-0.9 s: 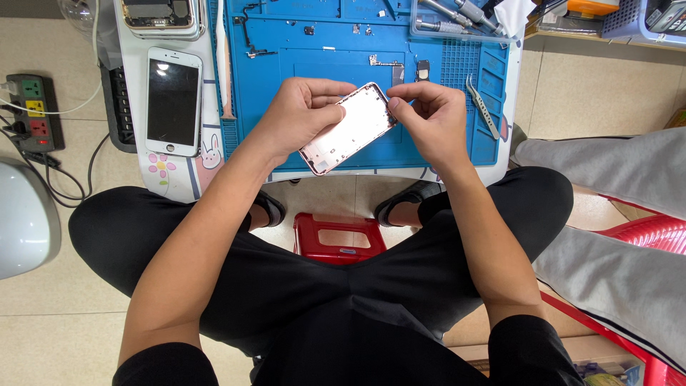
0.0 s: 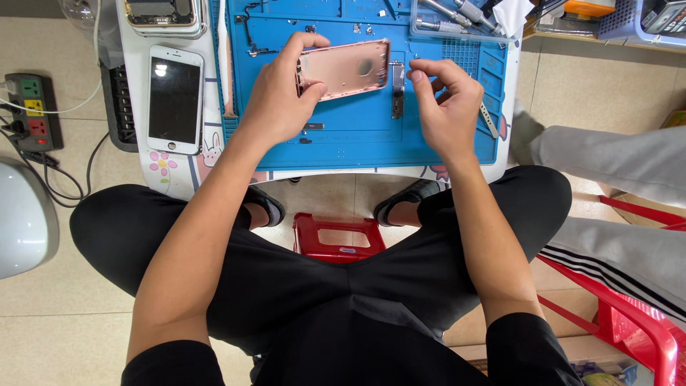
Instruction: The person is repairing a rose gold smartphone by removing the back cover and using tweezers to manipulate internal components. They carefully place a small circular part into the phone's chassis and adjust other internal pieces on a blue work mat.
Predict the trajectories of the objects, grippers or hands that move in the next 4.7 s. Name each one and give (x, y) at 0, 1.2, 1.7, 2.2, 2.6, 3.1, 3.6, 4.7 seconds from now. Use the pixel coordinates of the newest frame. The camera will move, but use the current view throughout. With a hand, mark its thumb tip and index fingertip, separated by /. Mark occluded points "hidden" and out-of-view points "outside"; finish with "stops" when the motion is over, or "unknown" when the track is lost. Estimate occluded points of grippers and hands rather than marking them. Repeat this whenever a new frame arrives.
rose gold phone back housing: (343, 70) (350, 86) (352, 87) (350, 87) (351, 89) (349, 87) (345, 85) (346, 81)
left hand: (322, 87)/(327, 48) (328, 99)/(329, 56) (329, 99)/(329, 61) (318, 100)/(327, 65) (308, 102)/(331, 58) (306, 111)/(326, 52) (298, 111)/(316, 56) (302, 110)/(319, 60)
right hand: (415, 71)/(407, 66) (367, 105)/(363, 102) (365, 105)/(360, 106) (356, 106)/(352, 105) (353, 105)/(348, 105) (347, 106)/(343, 106) (336, 105)/(330, 105) (321, 103)/(316, 104)

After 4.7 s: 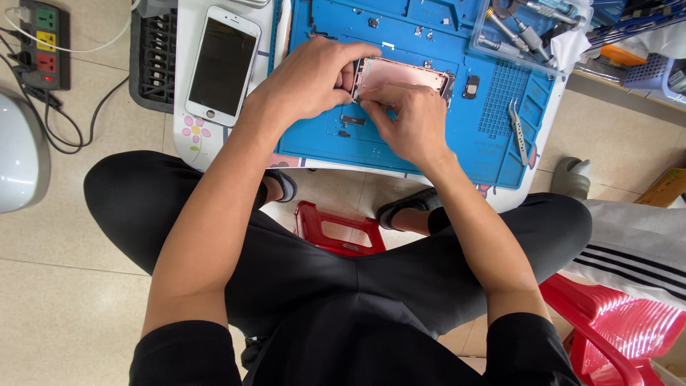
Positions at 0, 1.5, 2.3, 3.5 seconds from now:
right hand: (370, 99)/(364, 99) (384, 103)/(380, 106) stops

